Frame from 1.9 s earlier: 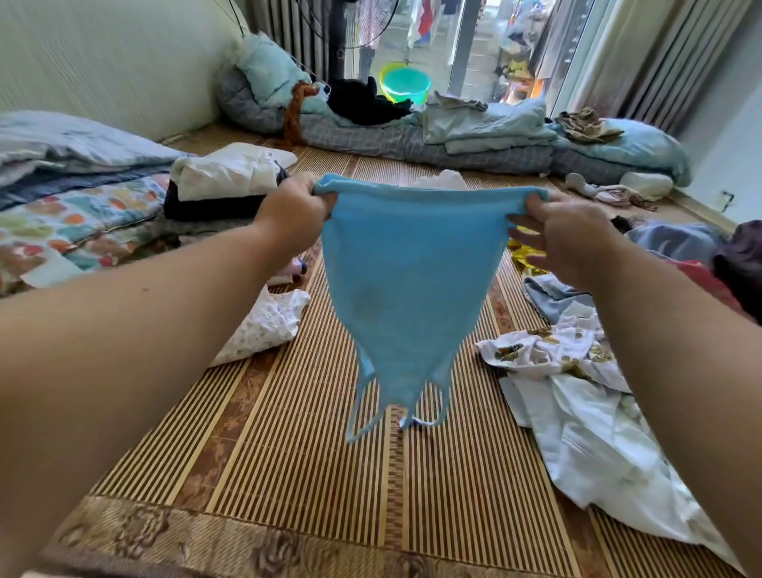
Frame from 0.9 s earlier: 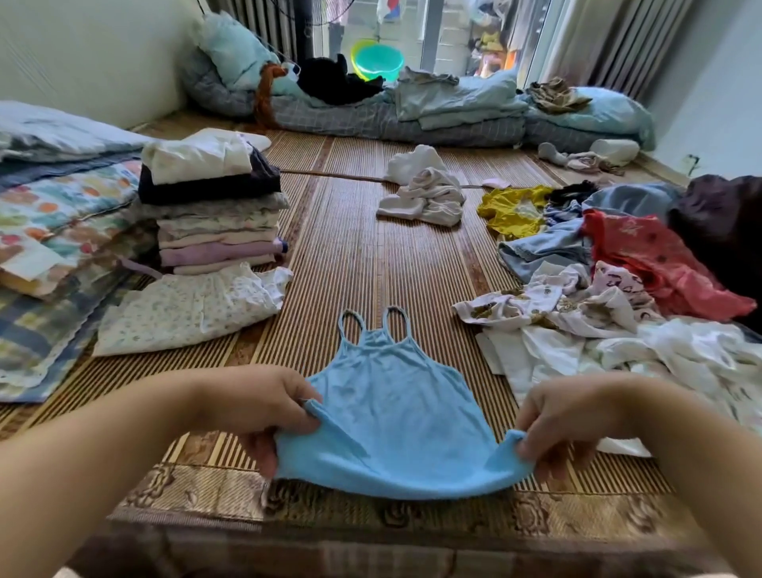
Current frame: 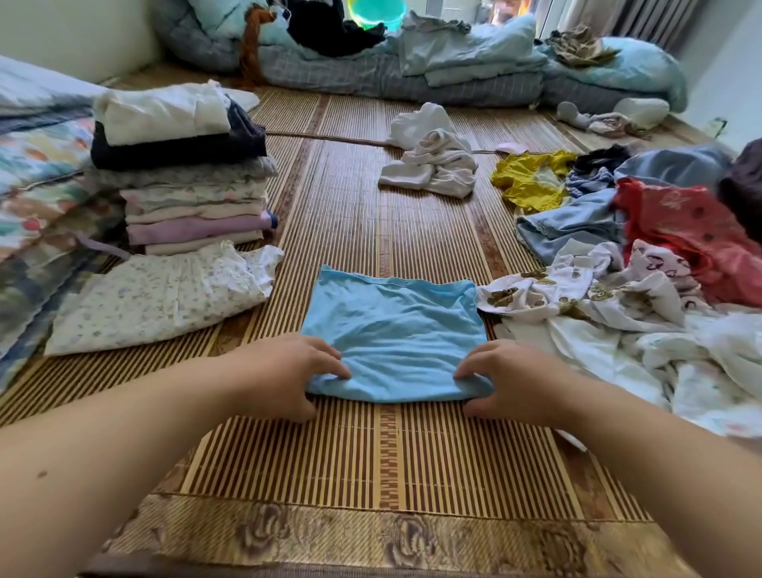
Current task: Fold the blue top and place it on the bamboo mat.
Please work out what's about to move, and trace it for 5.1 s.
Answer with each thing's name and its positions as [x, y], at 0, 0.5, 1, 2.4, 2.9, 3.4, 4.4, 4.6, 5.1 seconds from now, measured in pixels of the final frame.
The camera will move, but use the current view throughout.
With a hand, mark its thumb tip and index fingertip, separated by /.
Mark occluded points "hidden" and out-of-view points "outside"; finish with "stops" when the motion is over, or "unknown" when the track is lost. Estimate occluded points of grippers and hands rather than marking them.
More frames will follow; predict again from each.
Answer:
light blue camisole: [395, 337] [397, 318] [386, 349] [394, 366] [402, 377] [403, 337] [167, 280] [175, 268] [168, 278]
left hand: [321, 410]/[358, 370] [296, 296]/[321, 306] [294, 256]/[307, 253] [349, 317]/[348, 321] [398, 282]/[414, 286] [372, 336]/[382, 287] [160, 301]/[139, 266] [178, 297]/[155, 249] [393, 336]/[408, 278]
right hand: [459, 401]/[445, 374] [520, 289]/[501, 302] [499, 270]/[485, 264] [441, 312]/[445, 316] [404, 318]/[395, 311] [444, 305]/[444, 300] [209, 275]/[201, 259] [226, 262]/[222, 227] [525, 327]/[522, 295]

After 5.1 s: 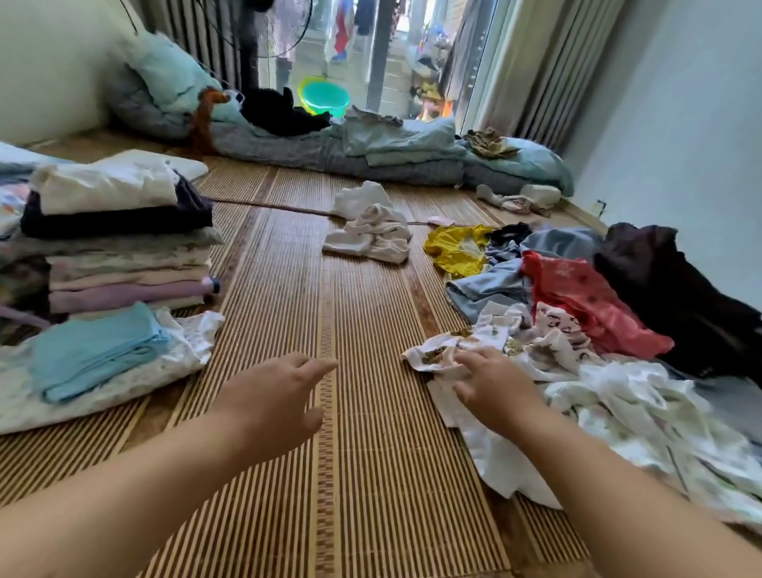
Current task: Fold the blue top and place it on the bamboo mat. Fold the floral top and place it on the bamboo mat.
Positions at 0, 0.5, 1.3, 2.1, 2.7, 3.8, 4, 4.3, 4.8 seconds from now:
teddy bear print T-shirt: [506, 340] [493, 346] [323, 433] [331, 389] [329, 378] [326, 393] [326, 385] [335, 357] [326, 315]
left hand: [332, 398]/[346, 342] [384, 436]/[386, 353] [258, 511]/[298, 486] [265, 328]/[275, 344] [226, 317]/[210, 317] [249, 341]/[277, 342] [224, 327]/[234, 328] [181, 262]/[196, 280] [164, 181]/[143, 191]
right hand: [453, 383]/[450, 353] [423, 338]/[410, 338] [369, 392]/[381, 371] [450, 319]/[440, 319] [446, 307]/[438, 305] [377, 358]/[389, 374] [384, 342]/[399, 340] [422, 244]/[415, 267] [490, 156]/[473, 186]

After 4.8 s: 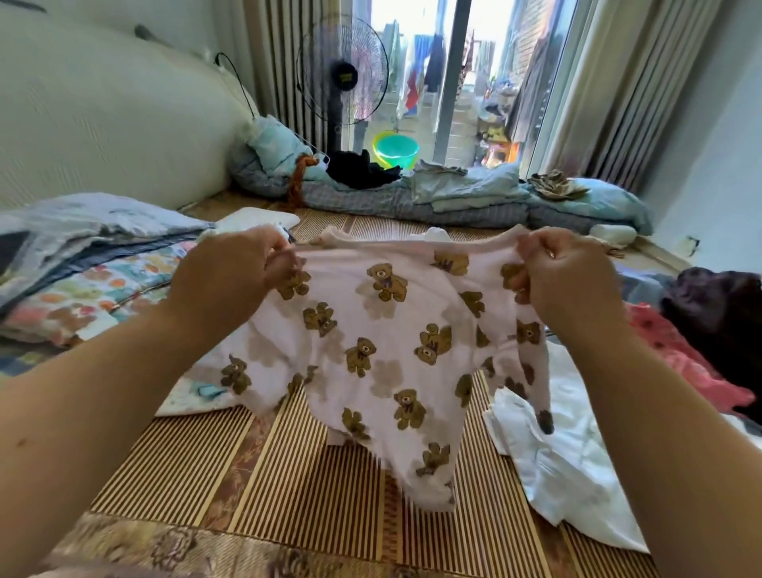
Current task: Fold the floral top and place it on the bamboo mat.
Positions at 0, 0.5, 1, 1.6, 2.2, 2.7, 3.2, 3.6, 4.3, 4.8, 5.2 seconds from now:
teddy bear print T-shirt: [393, 346] [424, 418] [401, 372] [381, 389] [358, 440] [363, 446] [360, 445] [358, 452] [356, 447] [359, 446] [371, 456]
left hand: [300, 253]/[287, 258] [443, 295]/[436, 314] [377, 248]/[407, 234] [262, 207]/[242, 208] [298, 323]/[323, 315] [327, 361]/[332, 339] [268, 365]/[265, 361] [264, 339]/[257, 345] [243, 368]/[223, 383] [331, 327]/[329, 343] [340, 364]/[328, 358]
right hand: [521, 230]/[508, 251] [426, 252]/[418, 254] [453, 271]/[447, 279] [627, 170]/[610, 184] [468, 324]/[474, 340] [452, 348]/[467, 363] [480, 379]/[486, 380] [489, 388]/[499, 389] [488, 397]/[496, 395] [447, 359]/[448, 355] [439, 376]/[454, 373]

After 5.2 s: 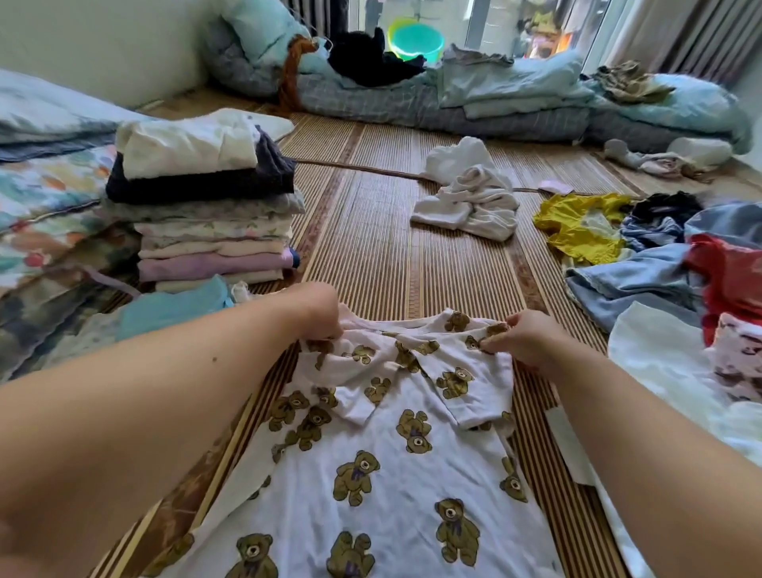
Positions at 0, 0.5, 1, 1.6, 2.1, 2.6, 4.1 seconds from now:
teddy bear print T-shirt: [381, 459] [419, 410] [419, 413] [416, 411] [424, 420] [426, 417] [420, 410]
left hand: [339, 330]/[324, 321] [383, 255]/[370, 259] [334, 345]/[305, 340] [330, 440]/[330, 398] [427, 569]/[442, 509] [326, 445]/[341, 449] [351, 361]/[362, 357]
right hand: [479, 350]/[500, 346] [540, 303]/[544, 299] [581, 413]/[591, 419] [484, 460]/[504, 455] [485, 368]/[453, 340] [422, 575]/outside [496, 363]/[492, 349]

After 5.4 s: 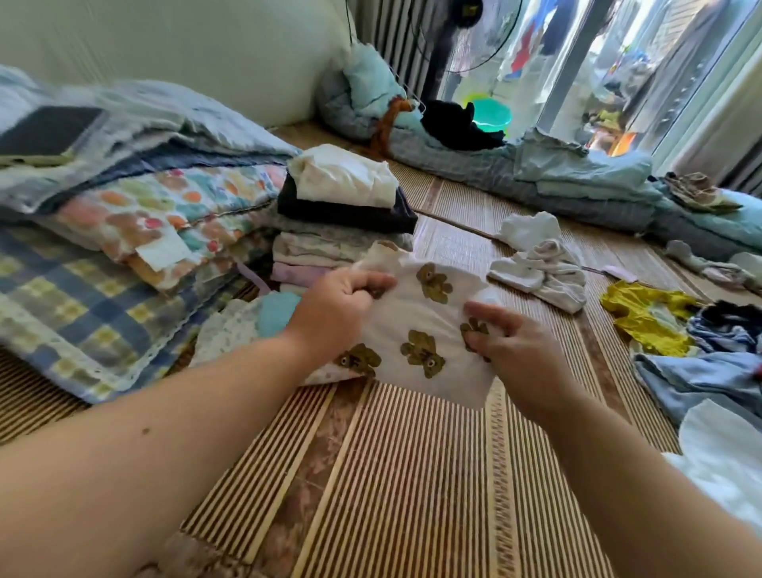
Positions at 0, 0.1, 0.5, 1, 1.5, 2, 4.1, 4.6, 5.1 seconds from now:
teddy bear print T-shirt: [417, 328] [368, 301] [308, 331] [283, 315] stops
floral button-up top: outside outside outside outside outside outside [563, 456] [569, 468] [563, 443]
plain white garment: [720, 459] [720, 459] [720, 459] [720, 459] [741, 577] outside hidden outside outside
left hand: [364, 293]/[400, 278] [314, 271]/[344, 248] [270, 332]/[274, 302] [482, 431]/[515, 394] [748, 565]/[726, 547] outside unknown
right hand: [462, 335]/[461, 302] [413, 301]/[411, 272] [345, 324]/[335, 306] [522, 423]/[518, 382] outside outside [605, 386]/[600, 357] [663, 502]/[661, 455] [583, 442]/[612, 443]

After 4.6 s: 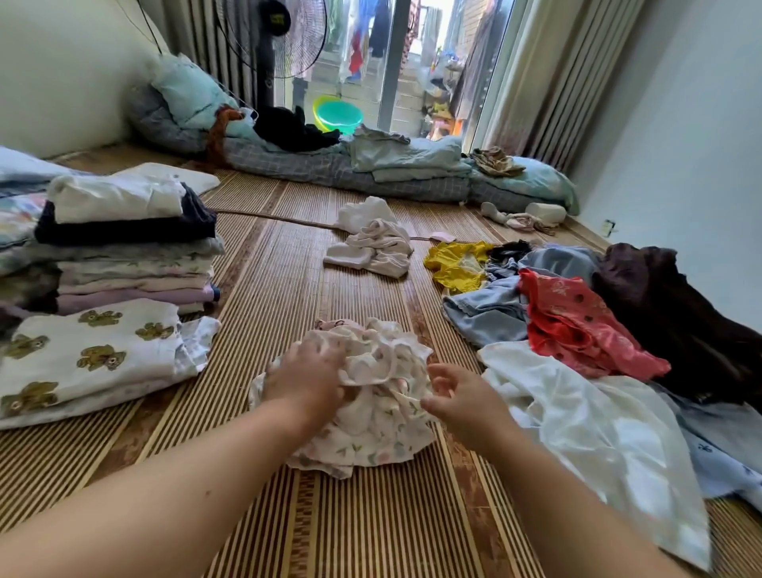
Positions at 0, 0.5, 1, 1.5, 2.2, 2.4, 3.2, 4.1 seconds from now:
floral button-up top: [357, 399] [335, 380] [351, 351] [326, 306] [328, 426] [331, 440] [326, 482] [298, 467]
left hand: [348, 376]/[343, 346] [264, 299]/[280, 304] [238, 260]/[258, 250] [234, 98]/[234, 116] [267, 304]/[269, 309] [269, 334]/[268, 328] [99, 421]/[74, 389] [238, 304]/[245, 308]
right hand: [418, 400]/[422, 366] [356, 375]/[397, 370] [447, 208]/[443, 221] [495, 126]/[483, 127] [402, 314]/[408, 305] [385, 338]/[400, 331] [516, 473]/[533, 446] [315, 357]/[315, 361]

